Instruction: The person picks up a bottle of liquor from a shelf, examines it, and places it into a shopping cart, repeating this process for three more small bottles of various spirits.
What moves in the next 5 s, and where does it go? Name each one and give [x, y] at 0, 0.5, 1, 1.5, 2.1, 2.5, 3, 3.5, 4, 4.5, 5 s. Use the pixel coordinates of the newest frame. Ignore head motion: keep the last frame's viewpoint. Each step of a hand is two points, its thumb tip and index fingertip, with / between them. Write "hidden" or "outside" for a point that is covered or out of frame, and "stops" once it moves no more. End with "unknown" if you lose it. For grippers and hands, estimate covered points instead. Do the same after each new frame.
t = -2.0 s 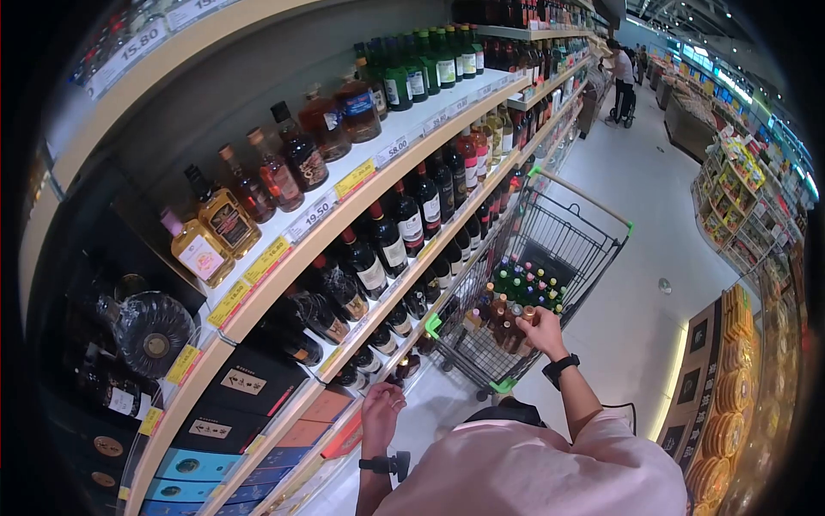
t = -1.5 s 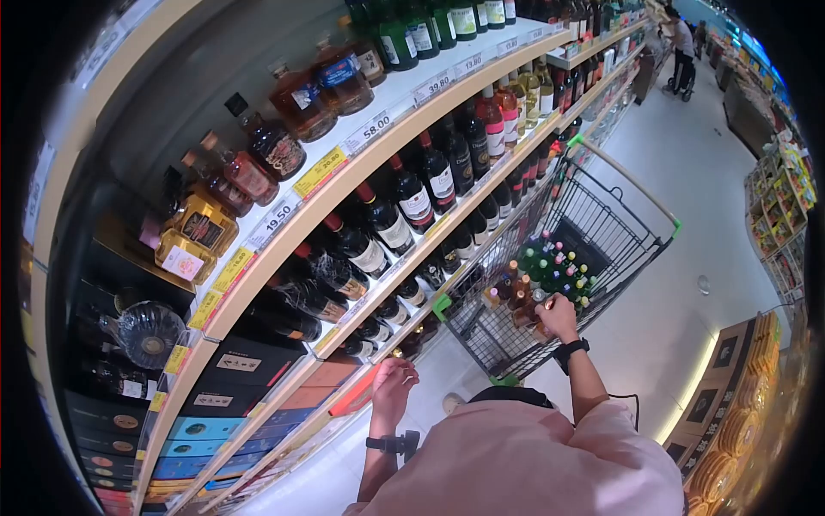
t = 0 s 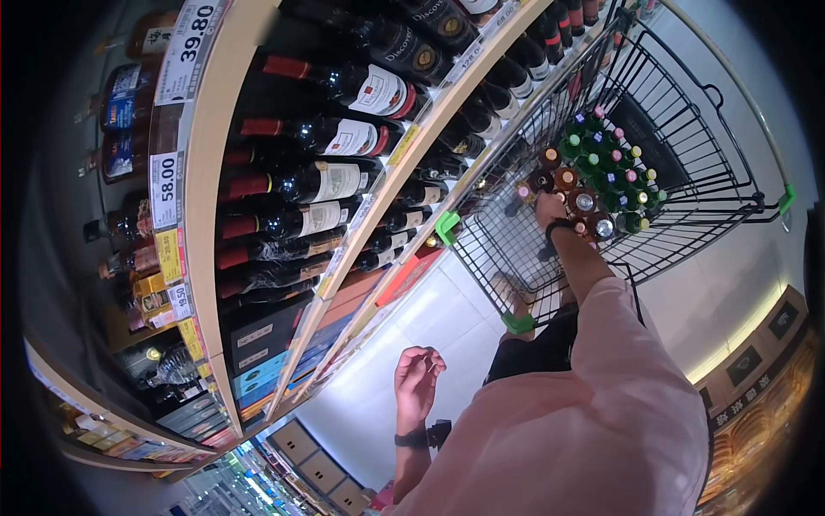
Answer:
amber whisky bottle with black label: [151, 292] [151, 292] [151, 292] [151, 292] [151, 292] [151, 292] [151, 292] [151, 292] [156, 313] [159, 299] [158, 319]
left hand: [421, 362]/[424, 352] [414, 357]/[418, 346] [431, 350]/[425, 348] [425, 354]/[426, 351] [355, 363]/[354, 361] [333, 381]/[329, 378] [317, 390]/[318, 389] [316, 395]/[318, 393] [311, 403]/[313, 402] [310, 407]/[312, 405] [304, 414]/[306, 412]
right hand: [542, 203]/[542, 199] [543, 208]/[547, 196] [564, 214]/[564, 224] [564, 248]/[563, 237] [511, 255]/[519, 264] [427, 233]/[429, 239] [157, 329]/[150, 312] [148, 312]/[128, 284] [143, 329]/[131, 299] [143, 314]/[139, 288] [146, 329]/[146, 315]

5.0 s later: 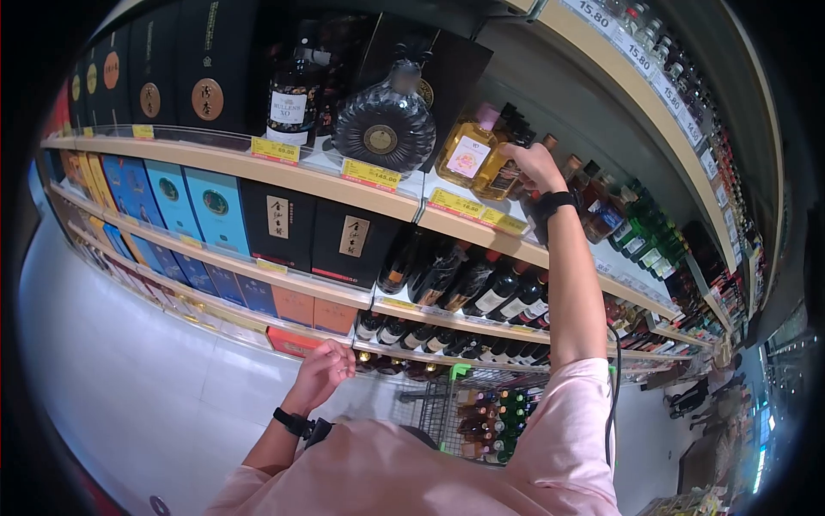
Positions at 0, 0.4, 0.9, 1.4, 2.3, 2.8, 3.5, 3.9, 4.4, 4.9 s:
amber whisky bottle with black label: [501, 172] [505, 175] [565, 194] [548, 288] [494, 336] [537, 371] [527, 435] [498, 434] [467, 437] [472, 435]
left hand: [337, 354]/[340, 356] [335, 353]/[338, 357] [361, 350]/[363, 352] [410, 340]/[422, 338] [471, 333]/[502, 349] [513, 357]/[532, 379] [489, 392]/[481, 393] [486, 401]/[481, 402] [479, 412]/[472, 412] [475, 415]/[465, 416]
right hand: [502, 148]/[518, 166] [504, 162]/[526, 178] [590, 193]/[578, 178] [571, 286]/[558, 258] [544, 345]/[535, 342] [560, 369]/[552, 363] [530, 434]/[537, 434] [500, 429]/[503, 428] [469, 433]/[468, 431] [478, 435]/[477, 435]

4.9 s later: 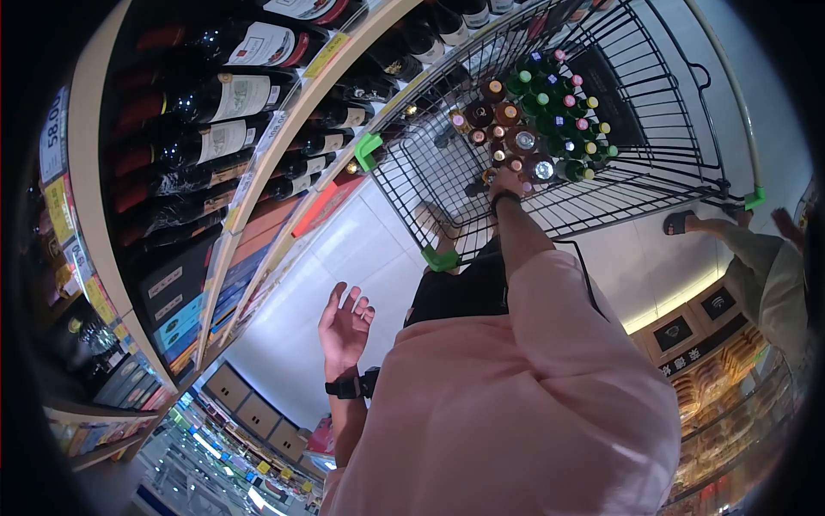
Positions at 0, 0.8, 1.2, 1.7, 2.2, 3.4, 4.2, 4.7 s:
left hand: [334, 297]/[344, 284] [333, 293]/[343, 284] [330, 287]/[335, 278] [324, 267]/[325, 263] [311, 286]/[310, 282] [223, 320]/[228, 322] [237, 333]/[240, 335] [237, 340]/[239, 342]
right hand: [501, 175]/[504, 170] [493, 175]/[500, 174] [492, 167]/[500, 167] [545, 162]/[560, 183] [520, 196]/[523, 204] [388, 258]/[392, 254] unknown

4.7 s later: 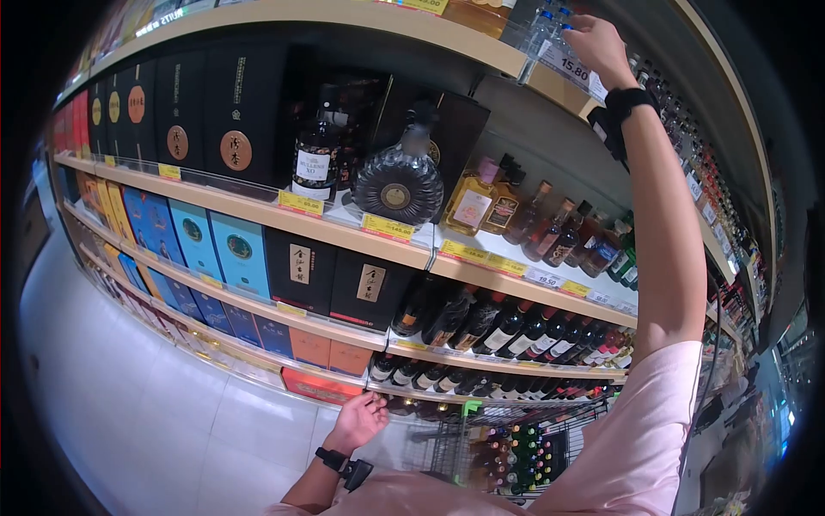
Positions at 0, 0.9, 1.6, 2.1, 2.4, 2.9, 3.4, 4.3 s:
clear mini bottle with blue cap: [559, 39] [583, 27] [509, 262] [499, 304] [506, 307] [502, 311] [498, 318] [515, 339]
left hand: [369, 394]/[374, 398] [360, 383]/[365, 387] [437, 312]/[461, 316] [501, 336]/[482, 313] [488, 321]/[497, 312] [482, 325]/[501, 319] [480, 335]/[489, 326] [500, 354]/[507, 343]
right hand: [568, 31]/[572, 22] outside [537, 226]/[524, 221] [530, 277]/[515, 258] [526, 274]/[519, 267] [517, 278]/[508, 268] [514, 287]/[501, 275] [536, 316]/[526, 301]

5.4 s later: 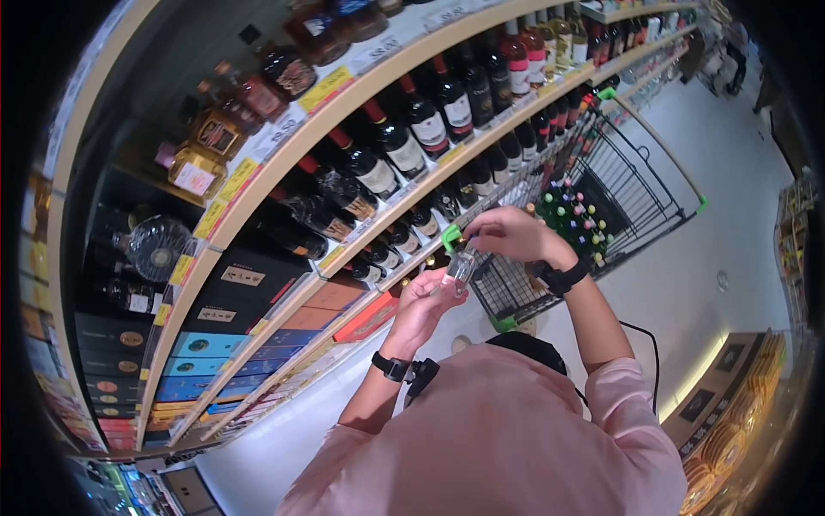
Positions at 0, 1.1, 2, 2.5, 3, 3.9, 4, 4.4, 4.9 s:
clear mini bottle with blue cap: [460, 267] [555, 255] hidden hidden hidden hidden hidden hidden hidden
left hand: [449, 287]/[452, 273] [497, 292]/[500, 290] [476, 319]/[480, 318] [475, 319]/[478, 319] [470, 317]/[472, 315] [424, 316]/[420, 301] [405, 309]/[400, 293] [345, 304]/[355, 307] [313, 329]/[333, 331]
right hand: [475, 245]/[469, 238] [553, 257]/[557, 252] [515, 265]/[513, 269] [514, 264]/[513, 267] [516, 263]/[516, 261] [514, 258]/[510, 259] [516, 253]/[509, 255] [504, 206]/[502, 215] [342, 46]/[339, 49]

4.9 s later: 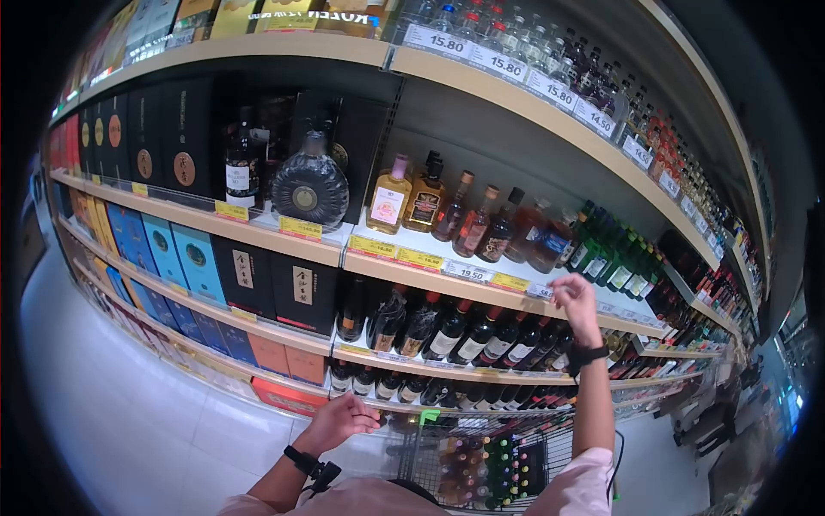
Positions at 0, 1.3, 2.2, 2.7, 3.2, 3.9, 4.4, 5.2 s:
clear mini bottle with blue cap: [443, 21] [451, 29] [448, 4] [343, 166] [313, 283] [325, 316] [445, 342] [523, 391]
left hand: [347, 393]/[364, 410] [301, 390]/[311, 399] [300, 390]/[308, 393] [280, 320]/[300, 316] [265, 297]/[299, 291] [302, 343]/[303, 323] [421, 349]/[440, 343] [510, 391]/[533, 405]
right hand: [557, 286]/[555, 285] [435, 18]/[441, 5] outside [313, 121]/[332, 110] [293, 246]/[294, 228] [315, 282]/[309, 265] [468, 318]/[472, 311] [552, 377]/[550, 368]

